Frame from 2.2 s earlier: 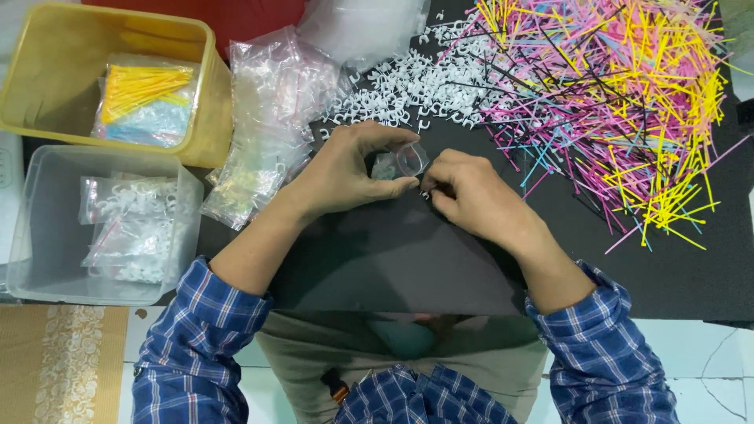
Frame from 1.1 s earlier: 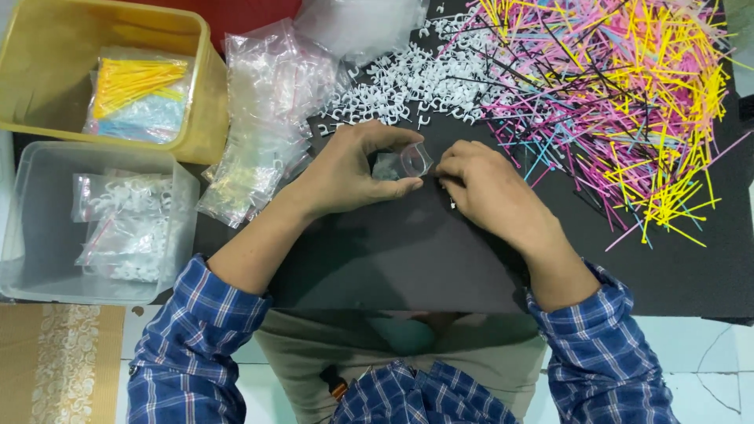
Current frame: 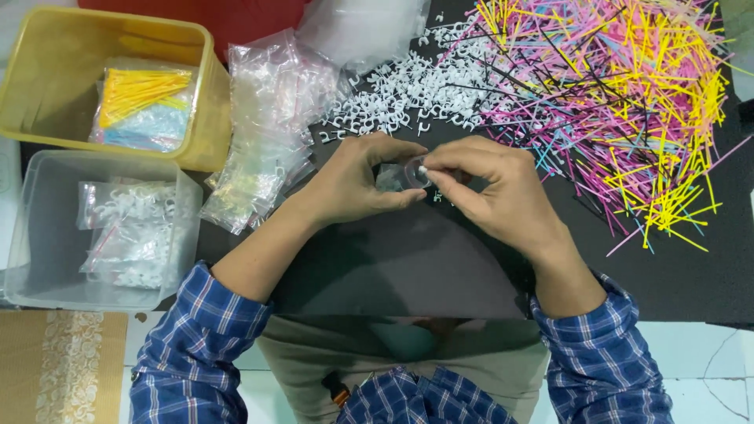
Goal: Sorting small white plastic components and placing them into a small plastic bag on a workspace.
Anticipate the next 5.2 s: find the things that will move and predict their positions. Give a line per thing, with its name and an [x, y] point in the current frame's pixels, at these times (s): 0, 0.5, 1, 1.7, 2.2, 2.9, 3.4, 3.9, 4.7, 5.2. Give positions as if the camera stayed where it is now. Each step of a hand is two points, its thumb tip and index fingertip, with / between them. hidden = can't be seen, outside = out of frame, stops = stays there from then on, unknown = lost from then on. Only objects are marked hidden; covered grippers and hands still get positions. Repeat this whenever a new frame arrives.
small clear plastic bag of white clips: [401, 175] [403, 171] [402, 172] [403, 173] [402, 171] [400, 171] [401, 162] [408, 171] [424, 177] [311, 121]
left hand: [423, 195]/[423, 148] [420, 190]/[421, 144] [418, 190]/[419, 143] [421, 191]/[422, 146] [418, 188]/[419, 145] [415, 191]/[416, 149] [417, 186]/[414, 142] [415, 159]/[407, 156] [414, 166]/[419, 168] [291, 101]/[274, 87]
right hand: [430, 174]/[423, 167] [453, 220]/[431, 205] [442, 201]/[442, 201] [453, 183]/[441, 167] [445, 203]/[436, 202] [448, 187]/[443, 179] [438, 151]/[419, 142] [429, 174]/[423, 137] [432, 187]/[433, 174] [341, 113]/[347, 97]

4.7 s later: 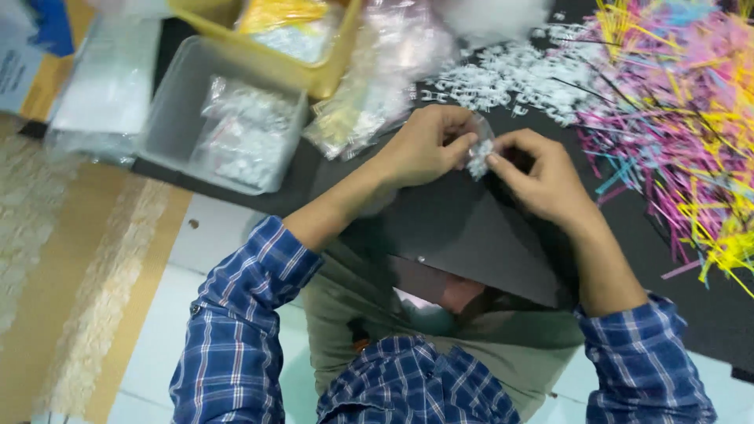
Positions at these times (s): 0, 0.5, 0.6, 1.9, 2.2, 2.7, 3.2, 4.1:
small clear plastic bag of white clips: [479, 151] [386, 89] [240, 136] stops
small bunch of white plastic clips: hidden hidden hidden [501, 94] [500, 98] [499, 103] [502, 116] [490, 134]
left hand: [476, 134]/[479, 138] [383, 59]/[370, 46] [379, 66]/[350, 25] [457, 123]/[462, 92] [467, 123]/[468, 123] [469, 132]/[473, 124] [469, 136]/[485, 127] [465, 123]/[490, 110]
right hand: [486, 159]/[488, 149] [425, 74]/[431, 61] [422, 68]/[432, 39] [508, 112]/[511, 93] [499, 122]/[498, 114] [504, 124]/[503, 120] [505, 123]/[503, 120] [512, 116]/[503, 109]

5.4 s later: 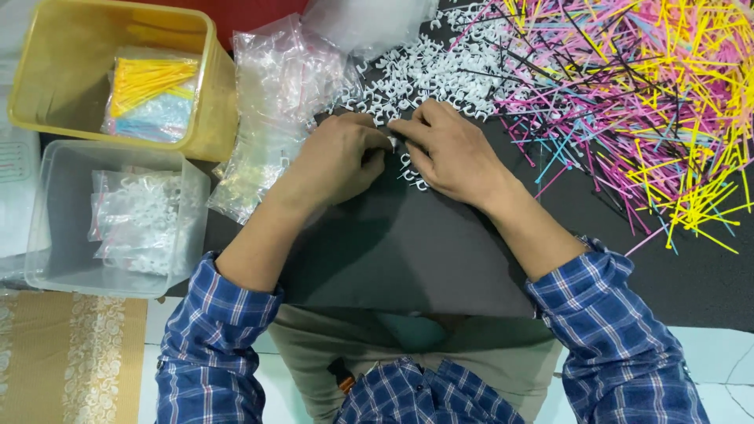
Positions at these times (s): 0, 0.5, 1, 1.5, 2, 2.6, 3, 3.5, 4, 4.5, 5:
left hand: [378, 157]/[387, 153] [386, 164]/[397, 153] [355, 137]/[360, 130] [375, 159]/[378, 149] [391, 177]/[392, 166] [371, 141]/[393, 115] [382, 137]/[398, 106] [392, 143]/[414, 122] [405, 191]/[408, 148] [344, 123]/[358, 110] [346, 134]/[359, 123]
right hand: [410, 138]/[393, 127] [421, 144]/[405, 136] [410, 146]/[407, 137] [413, 142]/[410, 136] [415, 153]/[401, 147] [435, 129]/[420, 108] [437, 127]/[426, 121] [451, 126]/[432, 113] [429, 193]/[419, 146] [423, 149]/[417, 133] [420, 149]/[415, 137]

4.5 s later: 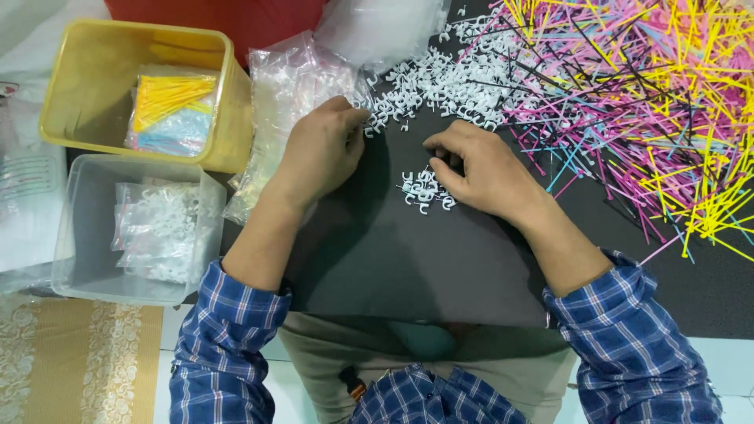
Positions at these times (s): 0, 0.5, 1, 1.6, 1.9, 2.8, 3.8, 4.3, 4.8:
left hand: [354, 136]/[368, 123] [356, 146]/[369, 135] [367, 151]/[388, 130] [416, 209]/[407, 152] [416, 212]/[415, 163] [412, 174]/[422, 152] [402, 209]/[410, 163] [410, 210]/[414, 175] [417, 186]/[421, 146]
right hand: [433, 160]/[426, 145] [429, 160]/[424, 149] [432, 160]/[422, 146] [458, 207]/[440, 151] [446, 200]/[429, 159] [491, 137]/[487, 128] [453, 196]/[437, 164] [435, 202]/[429, 178] [494, 130]/[489, 103]

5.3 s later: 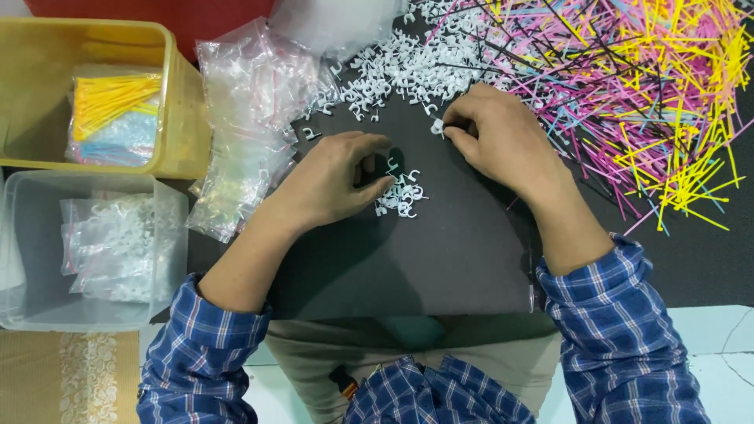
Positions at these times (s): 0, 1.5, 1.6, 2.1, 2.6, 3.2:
left hand: [389, 180]/[393, 145] [387, 213]/[383, 153] [388, 210]/[382, 152] [386, 215]/[389, 159] [395, 222]/[394, 170] [397, 226]/[383, 153]
right hand: [453, 130]/[445, 117] [442, 137]/[436, 118] [440, 137]/[431, 120] [431, 200]/[408, 160] [419, 205]/[411, 178] [428, 151]/[424, 142]

